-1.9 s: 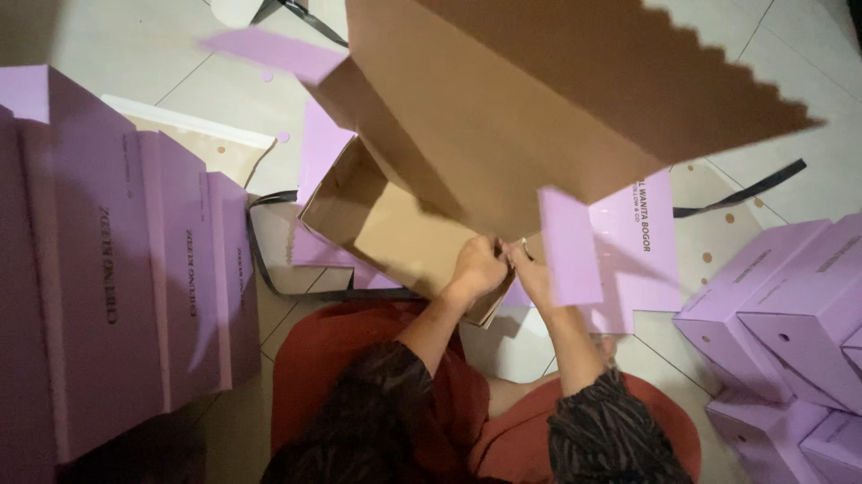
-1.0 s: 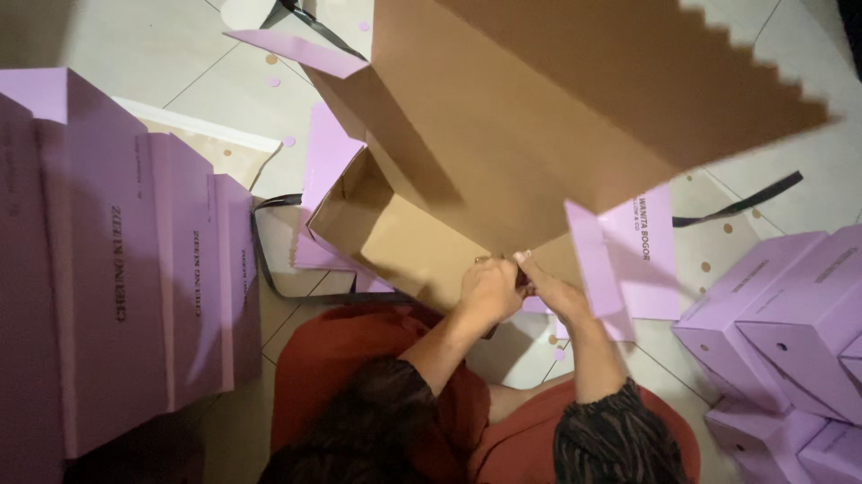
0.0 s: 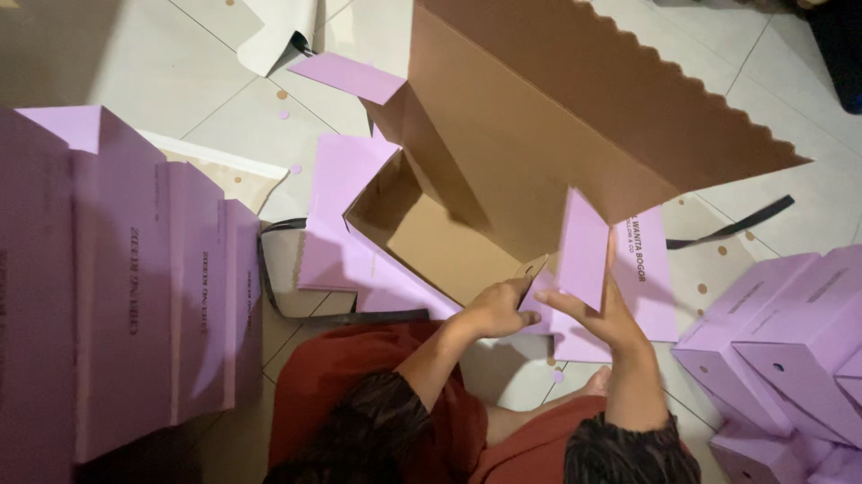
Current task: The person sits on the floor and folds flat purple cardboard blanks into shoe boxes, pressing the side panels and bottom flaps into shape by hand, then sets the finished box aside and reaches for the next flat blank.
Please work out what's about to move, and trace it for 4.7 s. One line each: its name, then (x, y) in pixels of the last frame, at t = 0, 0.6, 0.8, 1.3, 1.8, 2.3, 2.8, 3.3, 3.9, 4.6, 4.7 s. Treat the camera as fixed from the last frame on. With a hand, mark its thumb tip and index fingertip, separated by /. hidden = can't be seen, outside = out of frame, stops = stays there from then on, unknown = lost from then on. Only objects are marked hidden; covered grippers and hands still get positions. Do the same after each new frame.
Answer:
purple cardboard shoe box: (498, 202) (541, 211) (559, 215) (552, 230) (536, 242) (539, 244) (535, 235) (539, 239) (535, 239) (541, 272) (540, 272)
left hand: (539, 318)/(532, 289) (375, 187)/(336, 159) (423, 190)/(386, 145) (424, 171)/(437, 166) (442, 217)/(463, 209) (441, 257)/(464, 202) (431, 244)/(461, 205) (438, 243)/(461, 199) (434, 232)/(424, 150) (426, 212)/(460, 174) (437, 225)/(462, 172)
right hand: (542, 291)/(602, 228) (658, 257)/(661, 235) (681, 265)/(683, 252) (663, 262)/(664, 237) (623, 286)/(636, 234) (643, 275)/(653, 233) (644, 266)/(658, 229) (642, 270)/(661, 224) (640, 277)/(713, 193) (666, 230)/(675, 232) (675, 225)/(681, 229)

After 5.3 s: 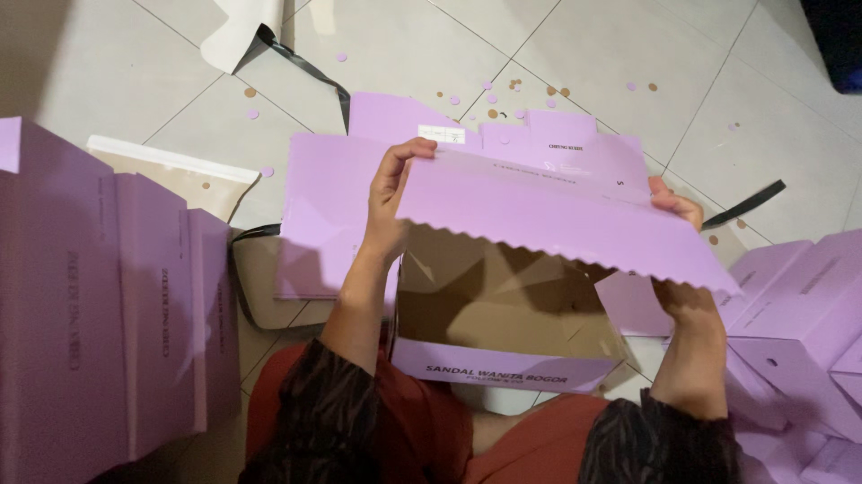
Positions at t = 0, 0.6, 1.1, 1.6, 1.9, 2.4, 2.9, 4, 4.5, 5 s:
purple cardboard shoe box: (525, 269) (521, 301) (522, 314) (519, 316) (513, 314) (524, 323) (515, 320) (437, 177) (480, 178) (476, 180)
left hand: (416, 161)/(430, 159) (416, 201)/(423, 194) (415, 205)/(427, 213) (433, 235)/(431, 196) (435, 237)/(433, 209) (447, 224)/(446, 216) (449, 227)/(444, 216) (459, 293)/(473, 253) (439, 267)/(472, 242) (476, 277)/(477, 251)
right hand: (656, 218)/(660, 206) (579, 243)/(584, 229) (576, 244)/(584, 243) (569, 267)/(578, 234) (549, 271)/(566, 252) (561, 274)/(577, 256) (543, 260)/(563, 257) (533, 253)/(530, 240) (513, 282)/(510, 234) (499, 282)/(502, 241)

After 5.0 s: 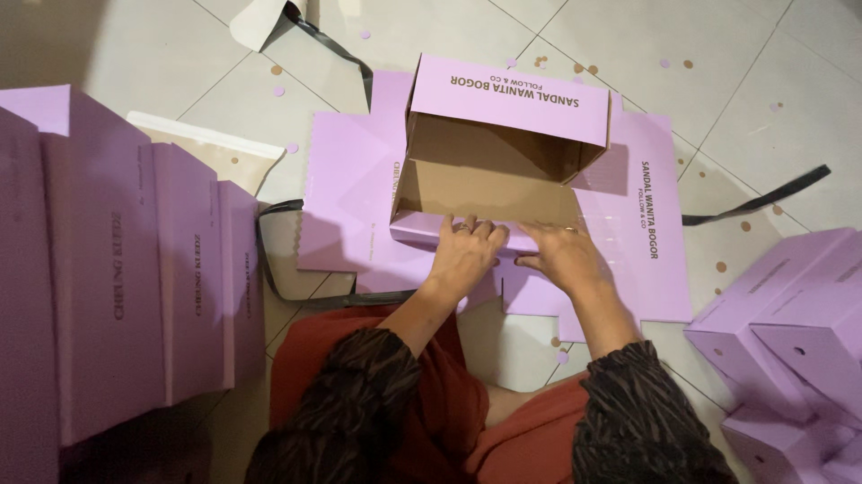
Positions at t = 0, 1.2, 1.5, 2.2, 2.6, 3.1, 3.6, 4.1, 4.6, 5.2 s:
purple cardboard shoe box: (498, 161) (501, 163) (499, 167) (441, 211) (464, 113) (552, 209) (578, 210) (585, 199) (584, 213) (581, 203)
left hand: (495, 260)/(496, 234) (512, 251)/(490, 247) (522, 247)/(495, 242) (462, 180)/(439, 206) (363, 133)/(397, 122) (498, 172)/(528, 200) (461, 192)/(445, 151) (458, 173)/(461, 152) (457, 179)/(459, 161) (451, 178)/(455, 158)
right hand: (517, 265)/(522, 224) (510, 255)/(530, 251) (515, 258)/(523, 242) (617, 293)/(668, 172) (562, 283)/(663, 167) (640, 224)/(738, 175) (661, 256)/(760, 170) (728, 230)/(740, 179) (704, 244)/(748, 183) (645, 263)/(664, 221)

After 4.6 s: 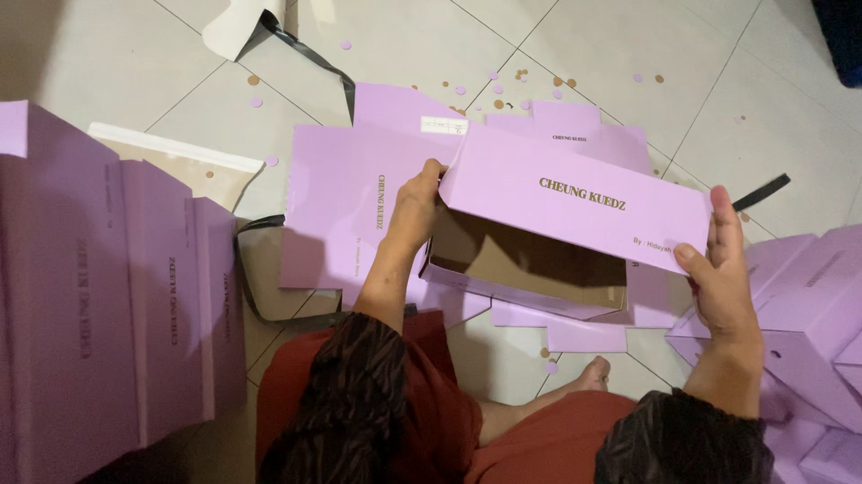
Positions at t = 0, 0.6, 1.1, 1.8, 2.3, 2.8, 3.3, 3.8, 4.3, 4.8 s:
purple cardboard shoe box: (566, 222) (562, 212) (558, 210) (528, 265) (517, 269) (515, 265) (526, 250) (527, 216) (495, 232) (491, 228)
left hand: (440, 189)/(442, 172) (434, 188)/(437, 168) (432, 188)/(438, 171) (431, 205)/(432, 187) (417, 206)/(423, 199) (490, 323)/(523, 241) (486, 254)/(555, 198) (495, 235)/(560, 143) (467, 259)/(527, 199) (455, 255)/(501, 236)
right hand: (680, 251)/(717, 192) (624, 269)/(640, 228) (627, 244)/(633, 232) (632, 245)/(628, 228) (513, 326)/(515, 249) (512, 318)/(522, 243) (642, 275)/(639, 254) (550, 286)/(558, 267) (567, 282)/(568, 276) (566, 243)/(589, 222)

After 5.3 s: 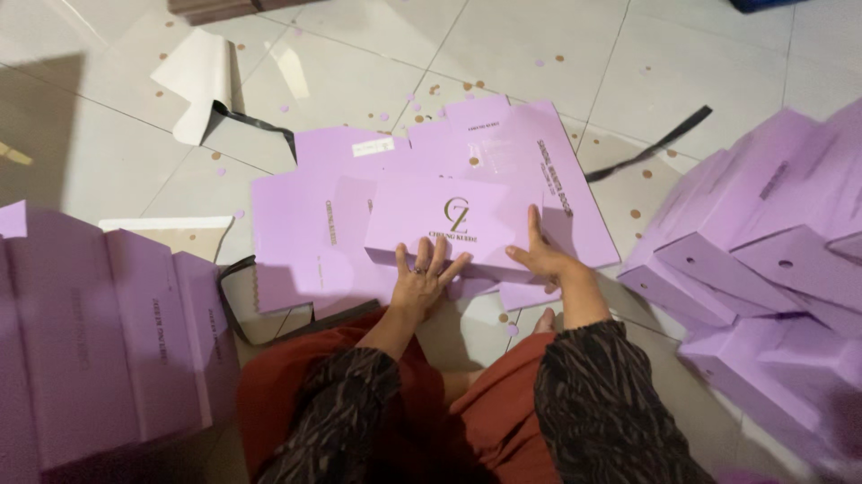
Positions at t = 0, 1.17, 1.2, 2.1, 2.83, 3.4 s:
purple cardboard shoe box: (451, 226) (362, 220) (360, 221) (654, 167) (664, 168) (667, 157)
flat purple cardboard blank: (424, 164) (424, 164) (424, 164) (424, 164) (424, 164) (400, 203)
left hand: (434, 283)/(467, 253) (448, 303)/(436, 273) (449, 304)/(438, 273) (451, 307)/(448, 281) (462, 330)/(455, 293) (465, 328)/(458, 294)
right hand: (504, 250)/(537, 207) (443, 272)/(423, 188) (445, 271)/(417, 190) (650, 199)/(693, 172) (612, 201)/(607, 197) (574, 245)/(632, 232)

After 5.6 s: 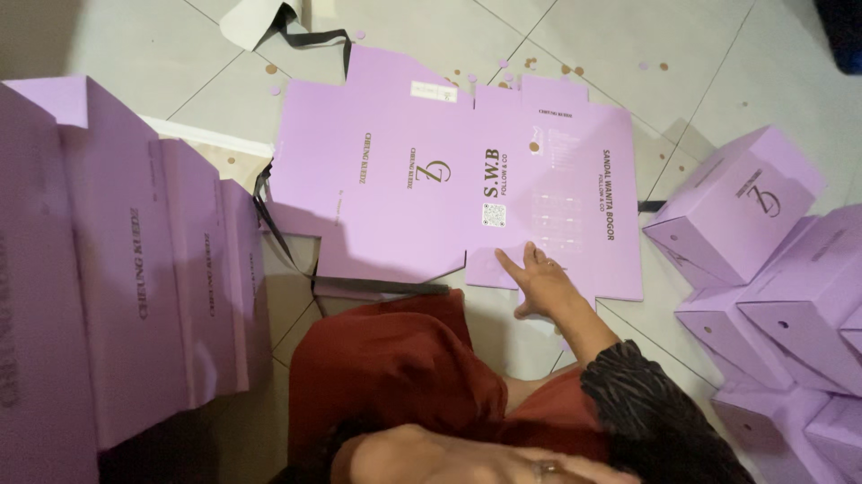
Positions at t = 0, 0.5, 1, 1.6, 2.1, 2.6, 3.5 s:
right hand: (523, 319)/(498, 250) (495, 293)/(492, 242) (499, 292)/(489, 242) (483, 288)/(474, 245) (458, 279)/(447, 238) (459, 277)/(445, 243) (589, 264)/(610, 249)

